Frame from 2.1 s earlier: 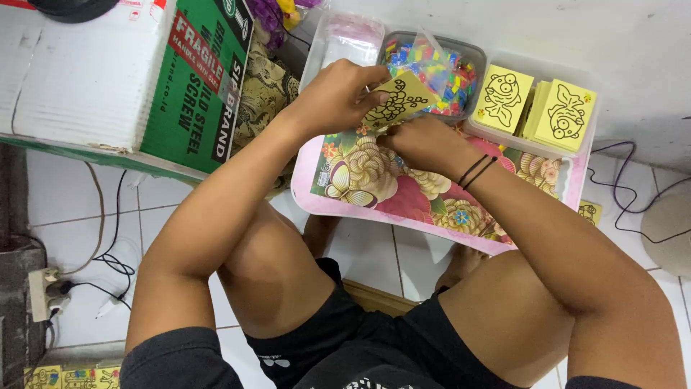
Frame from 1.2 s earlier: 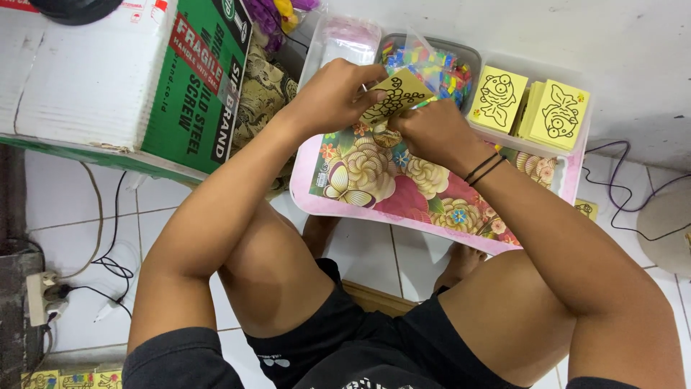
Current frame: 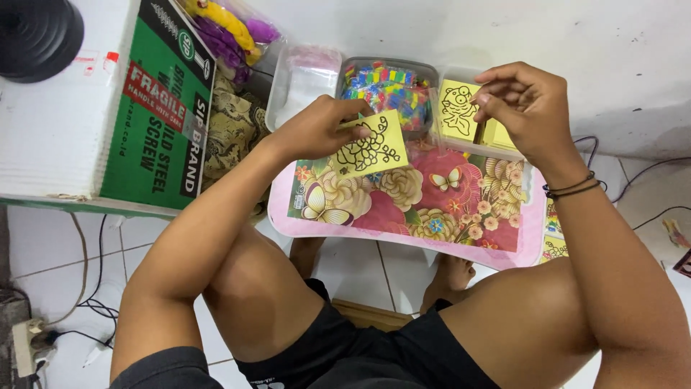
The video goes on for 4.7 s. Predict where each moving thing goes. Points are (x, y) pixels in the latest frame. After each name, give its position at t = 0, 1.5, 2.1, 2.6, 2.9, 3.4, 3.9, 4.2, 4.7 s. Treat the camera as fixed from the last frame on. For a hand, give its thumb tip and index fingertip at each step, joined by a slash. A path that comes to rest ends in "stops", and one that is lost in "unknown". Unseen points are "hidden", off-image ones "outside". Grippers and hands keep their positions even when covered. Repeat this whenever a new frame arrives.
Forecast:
yellow flower card in clear plastic sleeve: (370, 146) (386, 150) (395, 148) (400, 127) (400, 129) (399, 135) (398, 129) (396, 113) (397, 118)
left hand: (367, 134)/(368, 120) (379, 139)/(380, 134) (386, 147)/(392, 132) (381, 130)/(381, 116) (382, 133)/(380, 118) (381, 137)/(379, 121) (379, 141)/(384, 118) (378, 136)/(386, 102) (382, 137)/(390, 108)
right hand: (481, 101)/(480, 81) (456, 126)/(479, 93) (446, 143)/(460, 103) (471, 116)/(482, 59) (457, 127)/(474, 63) (463, 119)/(474, 60) (483, 106)/(528, 30) (443, 131)/(449, 77) (428, 140)/(442, 84)

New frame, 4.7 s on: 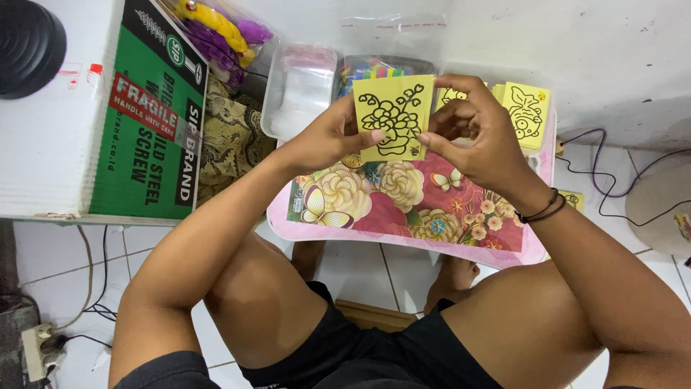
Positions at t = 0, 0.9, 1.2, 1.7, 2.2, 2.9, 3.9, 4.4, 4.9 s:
yellow flower card in clear plastic sleeve: (393, 118) (403, 108) (391, 94) (380, 94) (379, 102) (374, 102) (382, 151) (387, 154) (395, 161)
small strip of multicolored sand packets: hidden hidden hidden hidden hidden hidden (449, 114) (422, 137) (412, 158)
left hand: (378, 138)/(386, 107) (371, 134)/(386, 97) (359, 117)/(367, 88) (347, 117)/(356, 82) (347, 121)/(358, 89) (344, 119)/(353, 88) (355, 138)/(372, 121) (362, 141)/(381, 130) (369, 149)/(393, 140)
right hand: (425, 140)/(438, 82) (440, 130)/(445, 71) (445, 119)/(436, 99) (414, 143)/(397, 120) (400, 144)/(400, 135) (418, 120)/(418, 114) (471, 110)/(463, 100) (441, 131)/(444, 108) (430, 142)/(434, 103)

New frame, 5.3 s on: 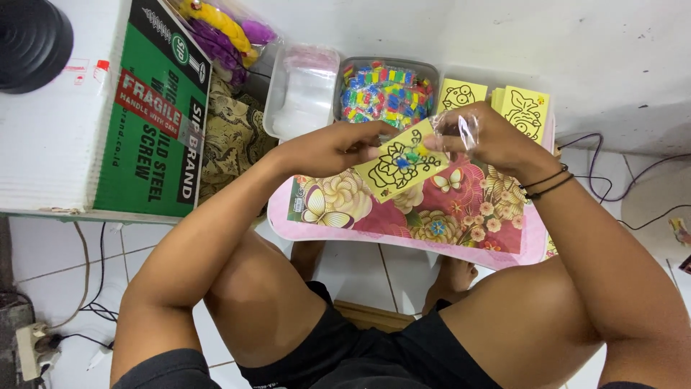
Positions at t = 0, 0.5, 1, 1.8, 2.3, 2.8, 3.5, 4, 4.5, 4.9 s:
yellow flower card in clear plastic sleeve: (401, 162) (396, 160) (398, 159) (402, 160) (401, 162) (401, 118) (411, 138) (410, 119) (417, 114) (416, 131)
small strip of multicolored sand packets: (408, 161) (399, 160) (401, 161) (389, 164) (383, 167) (384, 134) (408, 156) (406, 129) (415, 127) (415, 146)
left hand: (375, 152)/(395, 140) (378, 162)/(387, 142) (381, 162)/(396, 140) (385, 163)/(396, 137) (386, 163)/(394, 142) (383, 134)/(368, 122) (378, 108)/(370, 65) (377, 103)/(381, 88) (382, 95)/(374, 97) (387, 132)/(391, 99)
right hand: (431, 149)/(430, 141) (422, 150)/(420, 146) (420, 152)/(420, 151) (412, 154)/(409, 145) (405, 160)/(423, 159) (534, 51)/(469, 66) (448, 113)/(470, 65) (445, 104)/(444, 96) (454, 88)/(451, 81) (445, 99)/(444, 91)

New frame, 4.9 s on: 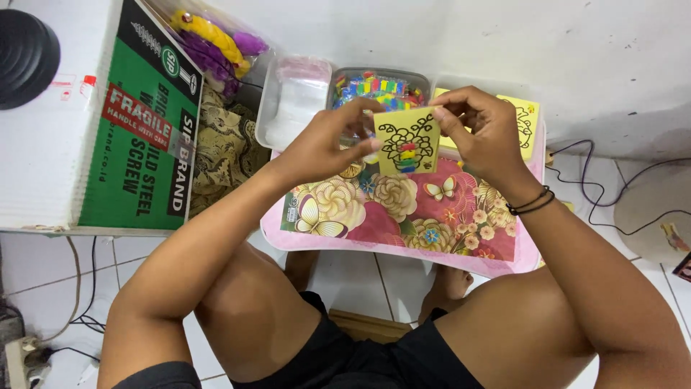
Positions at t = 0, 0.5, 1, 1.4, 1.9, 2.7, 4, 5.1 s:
yellow flower card in clear plastic sleeve: (407, 142) (402, 146) (410, 137) (412, 134) (405, 128) (398, 119) (406, 131) (405, 135)
small strip of multicolored sand packets: (407, 157) (401, 164) (410, 156) (412, 153) (401, 147) (394, 137) (404, 148) (403, 153)
left hand: (379, 143)/(383, 111) (371, 139)/(377, 120) (375, 142)/(375, 112) (373, 138)/(370, 139) (364, 129)/(361, 134) (363, 112)/(364, 125) (371, 132)/(363, 140) (370, 136)/(365, 145)
right hand: (436, 110)/(434, 102) (426, 130)/(426, 95) (434, 122)/(442, 127) (438, 115)/(446, 121) (443, 105)/(442, 119) (435, 130)/(436, 116) (430, 132)/(440, 128) (427, 137)/(443, 128)

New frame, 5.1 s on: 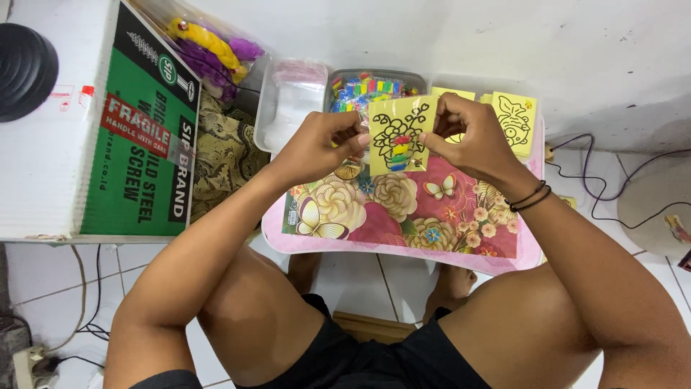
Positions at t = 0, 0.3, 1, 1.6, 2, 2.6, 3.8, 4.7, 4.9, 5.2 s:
yellow flower card in clear plastic sleeve: (401, 135) (400, 140) (396, 132) (402, 130) (403, 133) (448, 104) (496, 326) (497, 281) (501, 279) (506, 288)
small strip of multicolored sand packets: (399, 153) (396, 158) (395, 152) (402, 149) (406, 151) (449, 122) (496, 333) hidden hidden hidden
left hand: (366, 138)/(361, 147) (366, 142)/(364, 151) (363, 127)/(355, 140) (363, 120)/(359, 86) (363, 109)/(366, 116) (364, 125)/(356, 135) (343, 160)/(347, 151) (349, 167)/(352, 159) stops
right hand: (422, 137)/(438, 127) (411, 144)/(427, 130) (422, 129)/(448, 96) (424, 124)/(438, 88) (428, 117)/(444, 83) (471, 90)/(478, 84) (508, 335)/(516, 328) (504, 289)/(518, 284) (488, 284)/(504, 274) (478, 275)/(494, 260)

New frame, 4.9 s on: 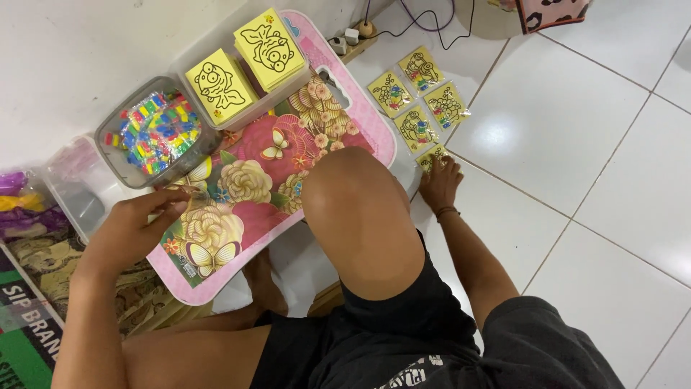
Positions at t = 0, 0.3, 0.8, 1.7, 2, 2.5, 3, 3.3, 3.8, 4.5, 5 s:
yellow flower card in clear plastic sleeve: (434, 160) (443, 164) (443, 163) (444, 161) (446, 162) (447, 162) (447, 161) (445, 163) (427, 179) hidden hidden
left hand: (178, 211)/(185, 198) (183, 212)/(188, 199) (181, 215)/(186, 203) (180, 217)/(186, 203) (184, 215)/(190, 203) (185, 214)/(189, 203) (187, 214)/(192, 202) (189, 222)/(195, 207) (209, 228)/(214, 216) (191, 245)/(179, 248) (216, 240)/(212, 234)
right hand: (427, 174)/(432, 155) (414, 173)/(416, 151) (418, 172)/(418, 154) (419, 175)/(420, 153) (420, 175)/(422, 155) (422, 173)/(423, 157) (423, 174)/(428, 153) (428, 162)/(435, 141) (378, 53)/(378, 32) (129, 152)/(89, 142) (142, 214)/(135, 198)

